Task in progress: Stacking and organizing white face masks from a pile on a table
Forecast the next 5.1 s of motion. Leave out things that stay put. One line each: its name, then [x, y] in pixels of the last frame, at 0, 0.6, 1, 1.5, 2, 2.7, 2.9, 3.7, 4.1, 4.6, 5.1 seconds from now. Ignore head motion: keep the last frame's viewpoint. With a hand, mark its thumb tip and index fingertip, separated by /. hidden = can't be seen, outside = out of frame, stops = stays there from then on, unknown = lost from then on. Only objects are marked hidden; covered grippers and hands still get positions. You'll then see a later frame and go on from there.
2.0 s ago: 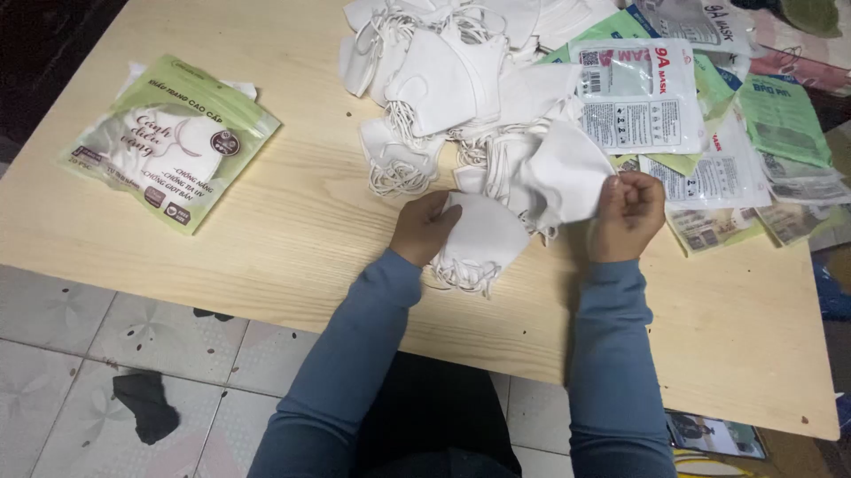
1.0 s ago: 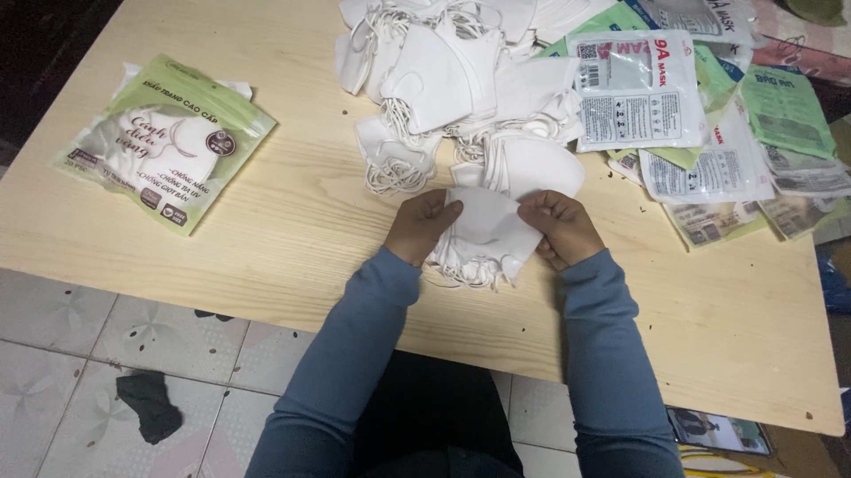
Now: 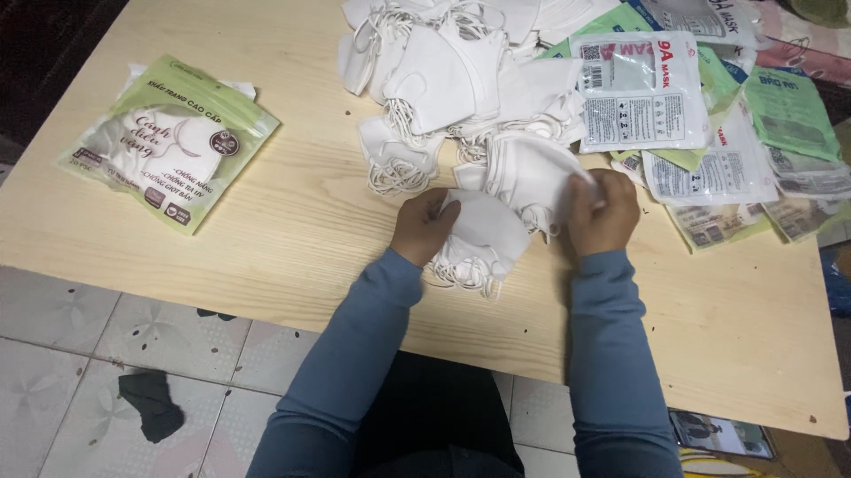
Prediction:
white face mask: [545, 175] [492, 225] [491, 228] [488, 231] hidden hidden hidden hidden hidden hidden hidden
white face mask: hidden [542, 168] [542, 168] [542, 168] [542, 168] [541, 181] [572, 166] hidden hidden hidden hidden
white face mask: hidden hidden hidden hidden hidden hidden hidden [536, 171] [538, 175] [554, 212] [502, 227]
left hand: [453, 206]/[452, 196] [443, 202]/[444, 196] [451, 193]/[455, 190] [464, 204]/[464, 189] [456, 210]/[456, 186] [460, 225]/[475, 225] [459, 221]/[473, 210] [467, 205]/[468, 206] [459, 206]/[458, 201] [441, 186]/[449, 184] [451, 196]/[463, 197]
right hand: [574, 178]/[586, 178] [510, 203]/[515, 206] [503, 208]/[510, 211] [513, 212]/[518, 211] [539, 192]/[585, 152] [575, 176]/[582, 179] [607, 170]/[618, 177] [540, 189]/[576, 163] [552, 186]/[573, 178] [579, 185]/[581, 186] [525, 199]/[532, 198]

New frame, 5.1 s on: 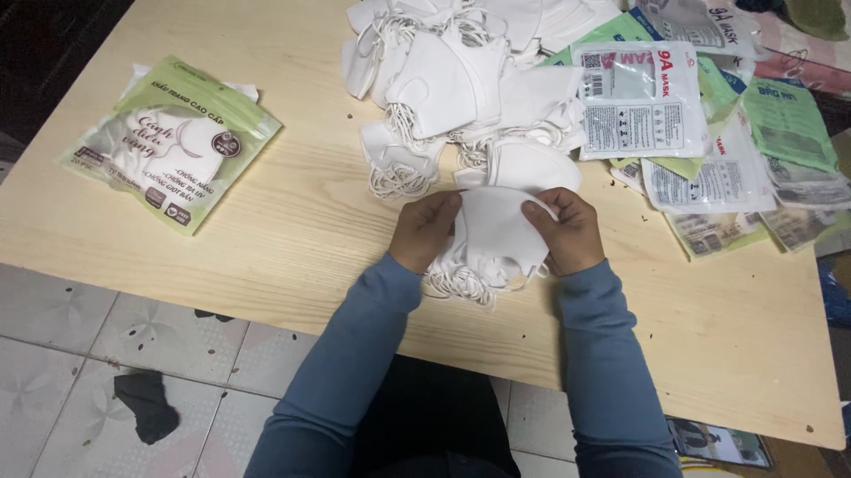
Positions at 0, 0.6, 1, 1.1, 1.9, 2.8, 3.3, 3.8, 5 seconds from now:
white face mask: [537, 167] [537, 167] [537, 167] [530, 183] [497, 240] hidden hidden hidden hidden
white face mask: hidden hidden hidden hidden [537, 176] [537, 176] [535, 181] [519, 223] hidden
left hand: [453, 199]/[465, 200] [452, 188]/[459, 199] [456, 213]/[461, 224] [456, 212]/[461, 222] [463, 204]/[470, 207] [472, 212]/[462, 207] [460, 216]/[465, 220] [457, 202]/[451, 202] [463, 218]/[465, 213]
right hand: [526, 203]/[533, 203] [554, 186]/[558, 188] [538, 200]/[568, 172] [557, 188]/[565, 183] [526, 221]/[529, 218] [540, 197]/[587, 159] [570, 185]/[575, 184] [554, 202]/[558, 199] [539, 195]/[578, 159]

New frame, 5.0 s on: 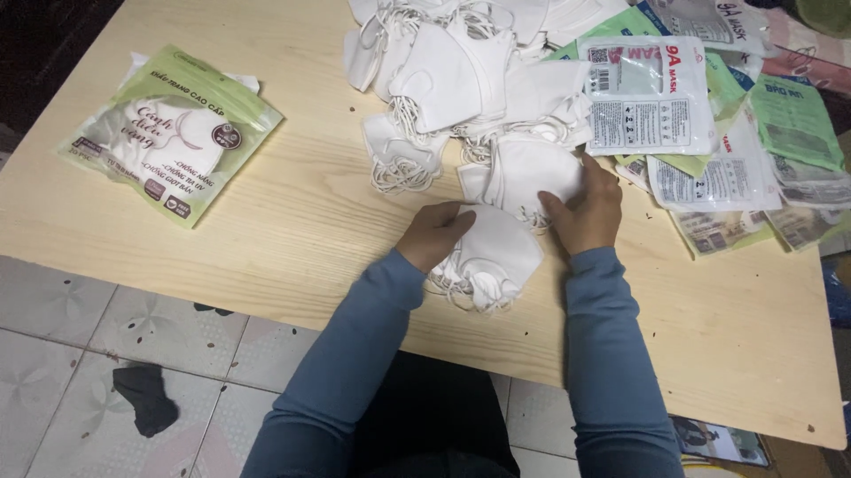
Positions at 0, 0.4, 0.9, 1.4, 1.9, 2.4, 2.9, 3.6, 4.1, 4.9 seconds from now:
stack of white face masks: [489, 255] [489, 255] [489, 261] [476, 264] [470, 247] [377, 191] [389, 210] [480, 238] [477, 228] [475, 232]
white face mask: [539, 173] [540, 176] [561, 176] [522, 222] [495, 191] [387, 139] [392, 157] [492, 199] hidden hidden
white face mask: hidden hidden hidden [528, 149] [528, 149] [528, 149] [528, 149] [528, 149] [528, 149] [548, 149]
left hand: [468, 215]/[470, 210] [464, 219]/[484, 197] [467, 222]/[479, 214] [465, 194]/[481, 200] [447, 194]/[450, 197] [316, 147]/[316, 126] [334, 151]/[341, 146] [452, 163]/[464, 161] [441, 171]/[451, 173] [442, 174]/[450, 177]
right hand: [545, 191]/[585, 156] [579, 175]/[588, 174] [623, 174]/[631, 172] [560, 201]/[563, 195] [538, 191]/[546, 184] [452, 108]/[455, 106] [442, 102]/[434, 113] [535, 178]/[536, 176] [538, 182]/[568, 157] [559, 165]/[576, 160]

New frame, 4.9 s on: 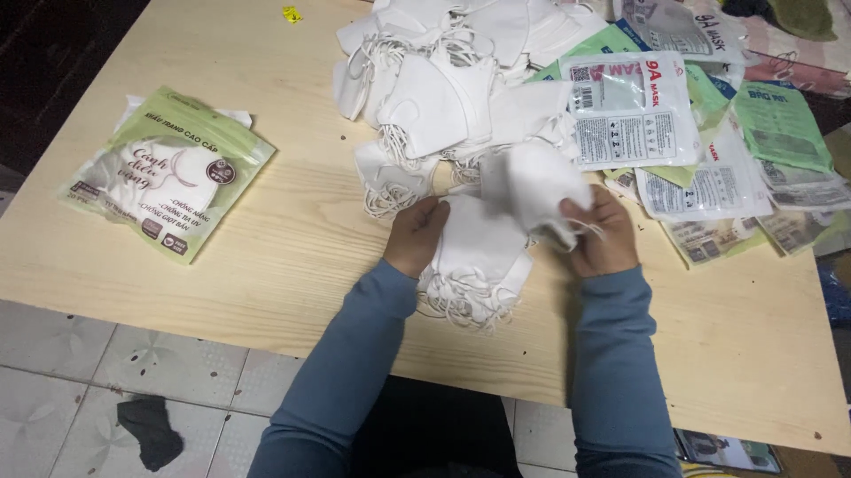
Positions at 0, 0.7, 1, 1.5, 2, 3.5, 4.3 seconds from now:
white face mask: [543, 190] [474, 223] hidden hidden hidden hidden hidden
white face mask: hidden [518, 181] [518, 181] [516, 187] [524, 210] hidden hidden
white face mask: hidden hidden hidden hidden hidden [513, 187] [475, 228]
right hand: [555, 196]/[572, 190] [517, 205]/[520, 203] [527, 206]/[564, 174] [550, 196]/[560, 187] [560, 197]/[572, 195] [550, 193]/[559, 194] [515, 221]/[522, 223]

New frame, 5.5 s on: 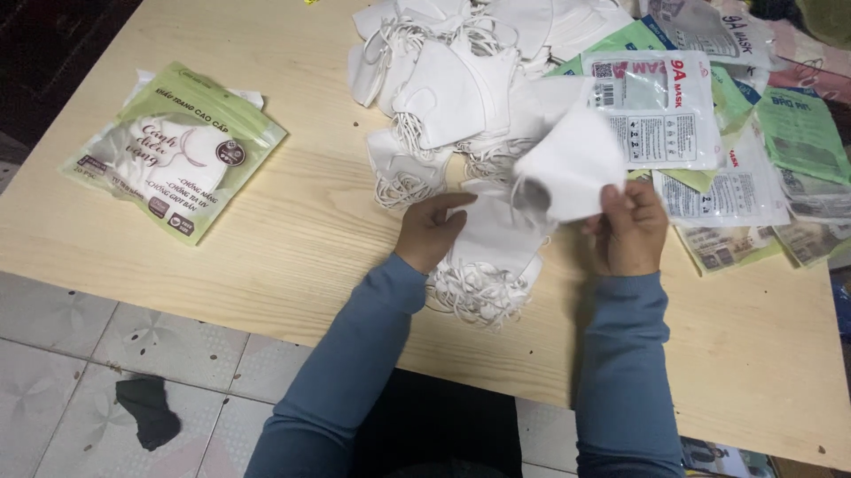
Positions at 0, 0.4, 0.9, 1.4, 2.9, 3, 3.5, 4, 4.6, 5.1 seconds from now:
stack of white face masks: [487, 258] [485, 260] [471, 238] [487, 260] [488, 248] [492, 249] [486, 262] [483, 269] [483, 252] [432, 193]
white face mask: [569, 167] [494, 231] hidden hidden hidden hidden hidden hidden hidden hidden
white face mask: hidden hidden [536, 206] [584, 170] hidden hidden hidden hidden hidden hidden
white face mask: hidden hidden hidden hidden hidden hidden [583, 203] [511, 213] [487, 216] hidden
left hand: [460, 215]/[471, 199] [461, 206]/[461, 212] [432, 181]/[443, 174] [465, 214]/[461, 219] [450, 191]/[465, 193] [460, 199]/[471, 202] [468, 215]/[465, 220] [453, 198]/[462, 205] [446, 184]/[461, 186] [394, 168]/[406, 158]
right hand: [608, 186]/[615, 191] [538, 222]/[539, 220] [531, 211]/[559, 185] [629, 192]/[641, 195] [554, 226]/[545, 193] [539, 222]/[539, 200] [624, 193]/[634, 191] [542, 209]/[557, 183] [523, 218]/[523, 200] [498, 229]/[512, 206]

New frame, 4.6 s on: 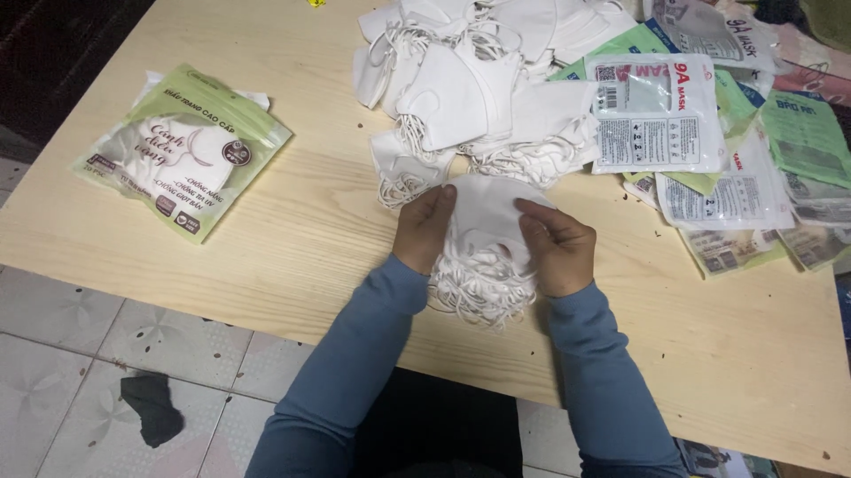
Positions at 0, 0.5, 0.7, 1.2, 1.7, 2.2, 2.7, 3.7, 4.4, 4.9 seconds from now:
stack of white face masks: [485, 252] [435, 193] [431, 196] [458, 219] [482, 244] [479, 257] [493, 257] [483, 251] [485, 260] [484, 250]
stack of white face masks: hidden [486, 271] [485, 267] [544, 195] [550, 184] stops
white face mask: hidden hidden hidden hidden [561, 198] [514, 257] [503, 254] hidden hidden hidden
white face mask: hidden hidden hidden hidden hidden [570, 181] [570, 181] [582, 210] [500, 249] [490, 242]
left hand: [449, 185]/[464, 187] [398, 168]/[409, 159] [400, 165]/[411, 153] [424, 180]/[422, 174] [466, 209]/[473, 206] [472, 211]/[484, 208] [481, 219]/[491, 211] [464, 216]/[466, 213] [469, 209]/[481, 208] [469, 205]/[479, 205]
right hand: [525, 218]/[525, 200] [500, 230]/[515, 206] [476, 262]/[502, 210] [551, 204]/[567, 164] [583, 195]/[585, 187] [518, 231]/[522, 227] [526, 221]/[530, 221] [623, 197]/[643, 192] [520, 224]/[531, 218] [529, 217]/[526, 218]

